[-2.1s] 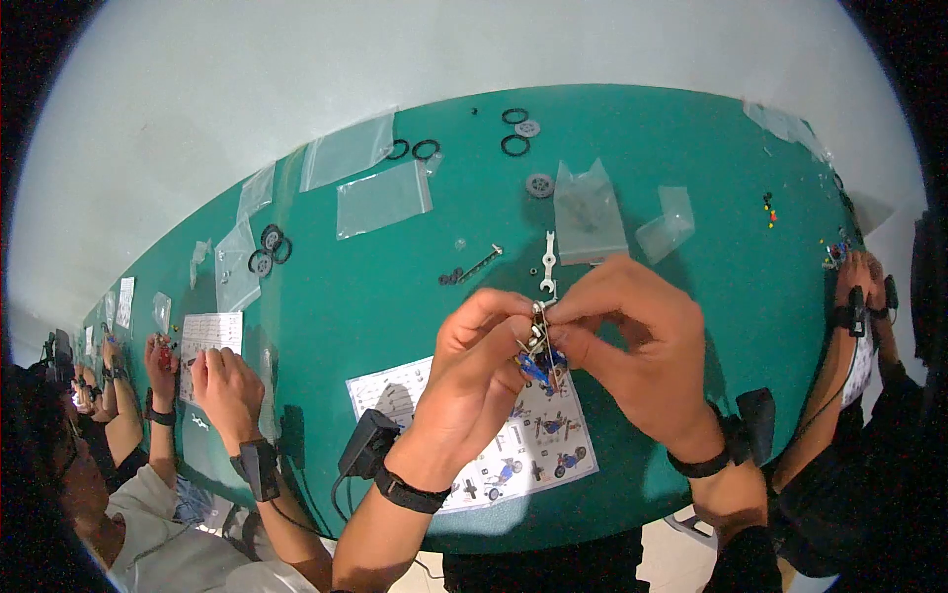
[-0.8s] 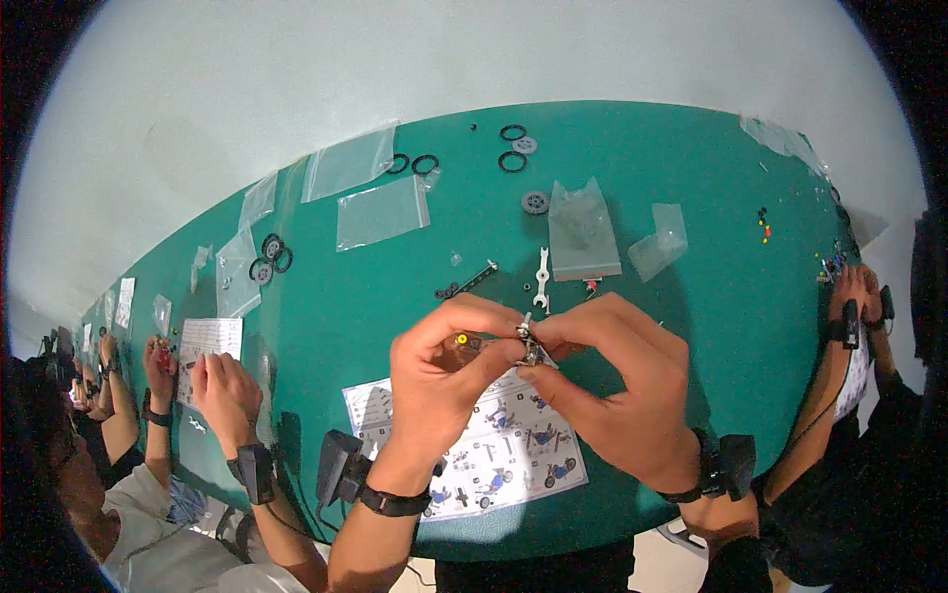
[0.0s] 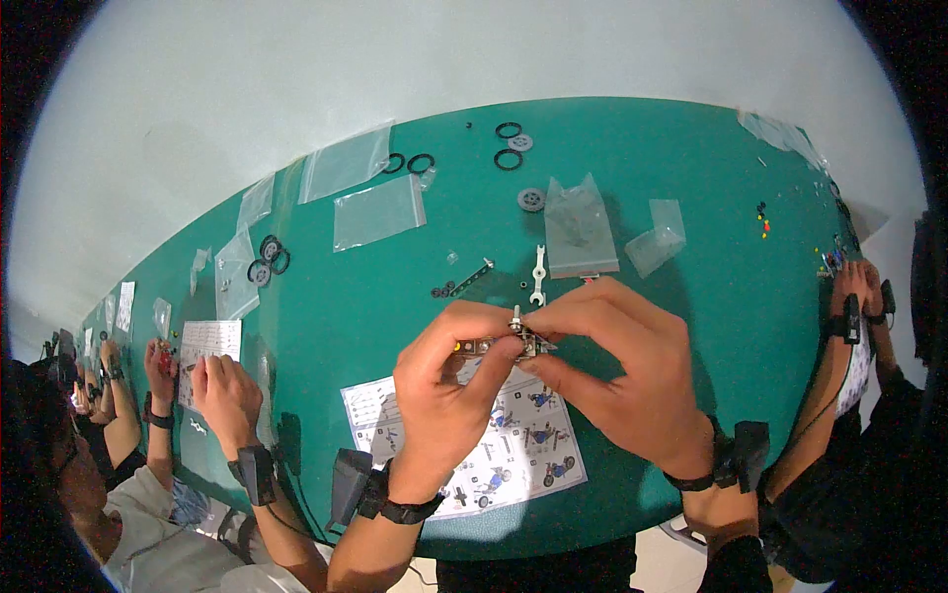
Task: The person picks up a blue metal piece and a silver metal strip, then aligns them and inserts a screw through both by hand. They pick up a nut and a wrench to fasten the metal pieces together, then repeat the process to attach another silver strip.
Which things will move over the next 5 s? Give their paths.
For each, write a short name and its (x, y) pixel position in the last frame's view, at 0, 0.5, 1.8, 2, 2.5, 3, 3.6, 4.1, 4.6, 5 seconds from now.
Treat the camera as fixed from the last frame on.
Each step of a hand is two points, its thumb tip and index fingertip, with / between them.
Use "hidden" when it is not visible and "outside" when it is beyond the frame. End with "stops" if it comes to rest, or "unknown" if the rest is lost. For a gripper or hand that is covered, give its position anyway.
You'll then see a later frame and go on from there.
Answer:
blue and silver metal model assembly: (507, 344) (511, 340) (507, 341) (507, 340) (505, 336) (511, 343) (536, 364) (542, 380) (544, 380) (514, 345)
left hand: (513, 343)/(507, 329) (511, 329)/(513, 320) (520, 335)/(516, 325) (524, 336)/(519, 324) (523, 342)/(515, 323) (525, 346)/(520, 332) (539, 368)/(538, 356) (543, 383)/(536, 373) (543, 377)/(537, 370) (520, 342)/(515, 336)
right hand: (536, 362)/(542, 322) (540, 345)/(537, 315) (551, 336)/(551, 318) (553, 335)/(552, 317) (546, 331)/(546, 312) (550, 335)/(544, 319) (565, 359)/(558, 349) (561, 376)/(548, 361) (566, 374)/(553, 362) (548, 354)/(541, 335)

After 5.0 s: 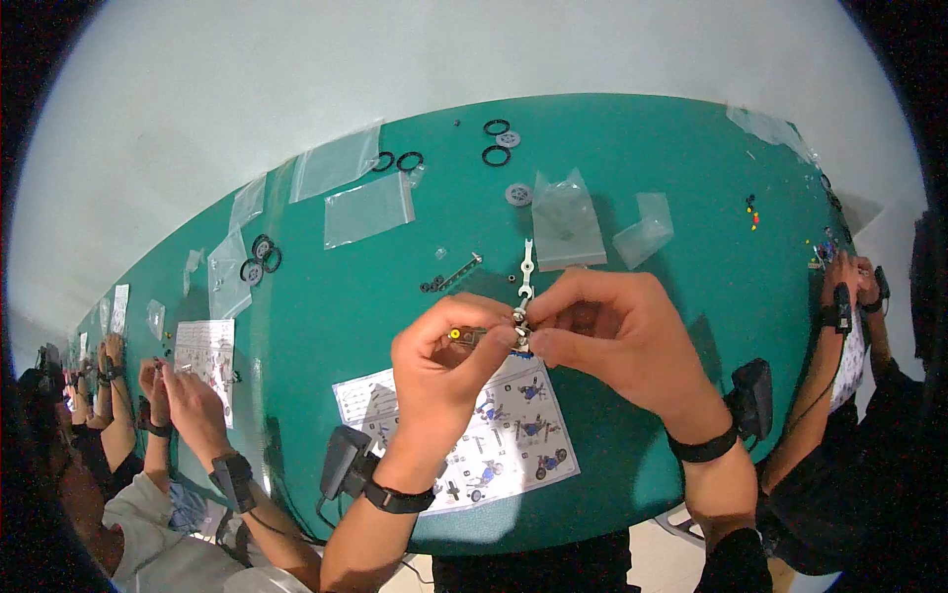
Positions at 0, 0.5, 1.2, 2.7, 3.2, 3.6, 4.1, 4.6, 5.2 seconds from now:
blue and silver metal model assembly: (501, 335) (502, 333) (500, 330) (479, 325) (485, 328) (490, 329) (483, 340) (492, 344) (511, 354)
left hand: (507, 333)/(502, 327) (506, 336)/(504, 324) (508, 332)/(500, 313) (494, 319)/(491, 306) (501, 322)/(498, 310) (500, 328)/(497, 315) (500, 339)/(488, 314) (508, 350)/(494, 319) (516, 359)/(495, 336)
right hand: (534, 343)/(527, 324) (538, 342)/(536, 317) (538, 330)/(543, 316) (527, 330)/(519, 298) (530, 329)/(524, 304) (533, 335)/(528, 309) (534, 351)/(535, 324) (537, 350)/(538, 321) (535, 355)/(528, 326)

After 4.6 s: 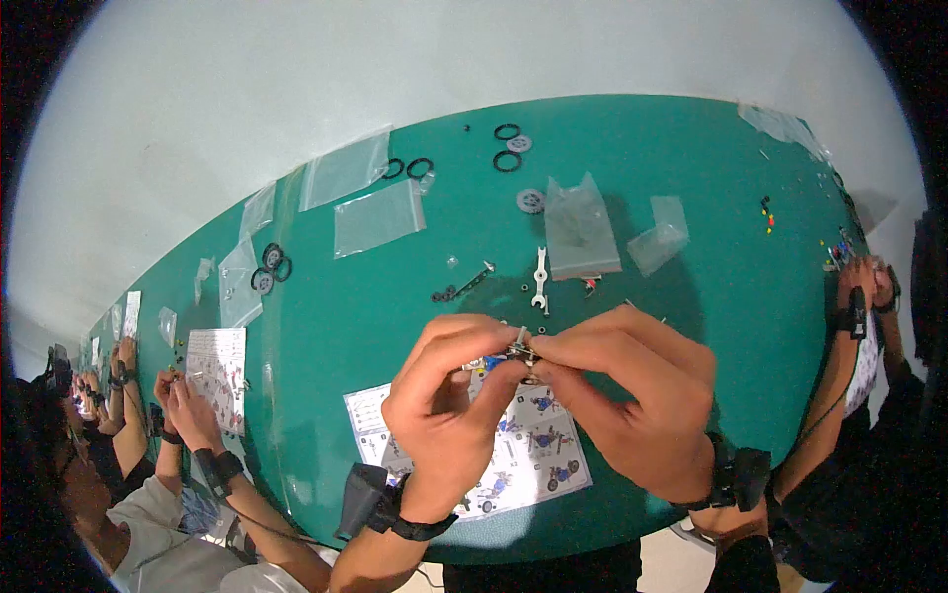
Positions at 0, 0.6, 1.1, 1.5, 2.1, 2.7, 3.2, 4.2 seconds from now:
blue and silver metal model assembly: (502, 360) (522, 372) (526, 368) (527, 366) (535, 364) (530, 356) (528, 356) (557, 374)
left hand: (520, 365)/(504, 335) (528, 375)/(505, 354) (523, 372)/(509, 345) (508, 370)/(510, 347) (521, 365)/(520, 339) (517, 357)/(514, 335) (518, 358)/(517, 333) (550, 379)/(558, 354)
right hand: (548, 368)/(549, 339) (546, 373)/(539, 344) (548, 367)/(538, 341) (534, 371)/(539, 346) (550, 369)/(541, 344) (547, 363)/(546, 336) (546, 358)/(544, 340) (555, 354)/(571, 363)

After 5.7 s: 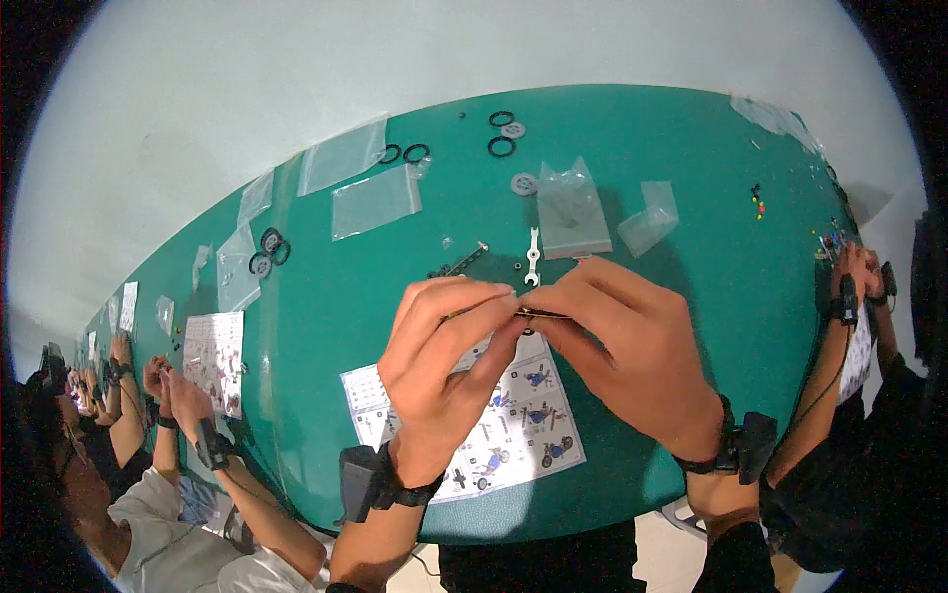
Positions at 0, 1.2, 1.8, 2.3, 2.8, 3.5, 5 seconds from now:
blue and silver metal model assembly: (526, 317) (504, 320) (510, 329) (494, 319) (490, 322) (494, 332) (486, 342)
left hand: (517, 326)/(508, 304) (517, 335)/(512, 303) (515, 346)/(516, 314) (510, 327)/(504, 301) (501, 325)/(498, 306) (505, 333)/(503, 307) (509, 345)/(497, 314)
right hand: (548, 327)/(542, 300) (553, 327)/(544, 297) (552, 327)/(542, 305) (548, 328)/(533, 297) (550, 327)/(522, 296) (553, 334)/(534, 308) (544, 337)/(527, 314)

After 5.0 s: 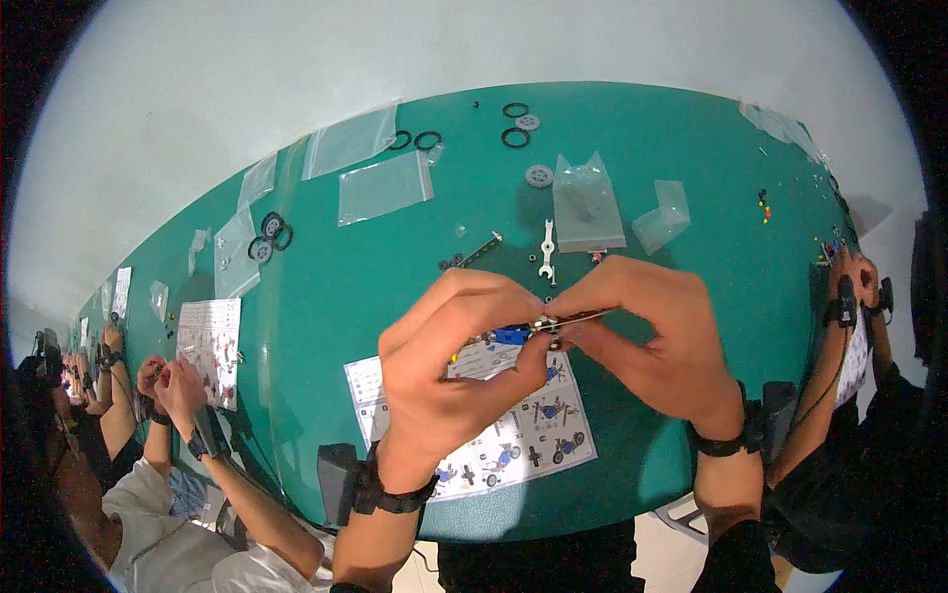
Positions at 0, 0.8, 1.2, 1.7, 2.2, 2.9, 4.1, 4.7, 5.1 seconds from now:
blue and silver metal model assembly: (514, 334) (523, 334) (520, 340) (535, 349) (533, 353) (519, 328) (533, 343) (523, 339) (464, 313)
left hand: (535, 337)/(530, 304) (537, 336)/(533, 311) (544, 341)/(534, 317) (563, 359)/(555, 333) (552, 358)/(553, 336) (551, 354)/(551, 341) (554, 352)/(553, 317) (555, 345)/(551, 327) (494, 311)/(487, 295)
right hand: (572, 329)/(557, 305) (569, 324)/(557, 308) (574, 337)/(561, 315) (589, 353)/(581, 336) (584, 353)/(583, 334) (568, 314)/(586, 340) (590, 343)/(584, 319) (596, 344)/(594, 322) (602, 275)/(606, 258)

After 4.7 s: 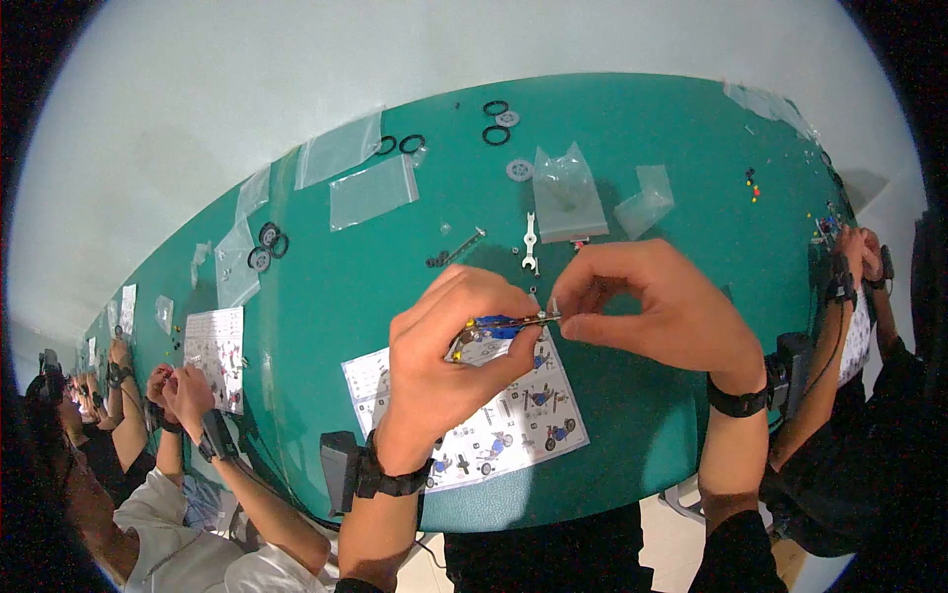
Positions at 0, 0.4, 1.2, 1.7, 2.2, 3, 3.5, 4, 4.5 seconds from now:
blue and silver metal model assembly: (498, 326) (439, 303) (405, 283) (317, 273) (396, 284) (449, 302) (461, 298) (452, 301) (468, 301)
L-shaped metal hex key: hidden hidden hidden (629, 279) (627, 277) (602, 265) (608, 253) (601, 237) hidden
left hand: (532, 331)/(522, 313) (469, 301)/(458, 285) (431, 279)/(411, 272) (346, 260)/(322, 257) (422, 278)/(402, 273) (484, 293)/(459, 278) (493, 291)/(476, 276) (488, 287)/(469, 270) (501, 299)/(487, 285)
right hand: (570, 328)/(567, 306) (579, 261)/(583, 245) (544, 242)/(534, 226) (572, 209)/(570, 199) (652, 284)/(662, 263) (627, 273)/(627, 271) (616, 272)/(621, 254) (614, 260)/(610, 224) (600, 264)/(601, 237)

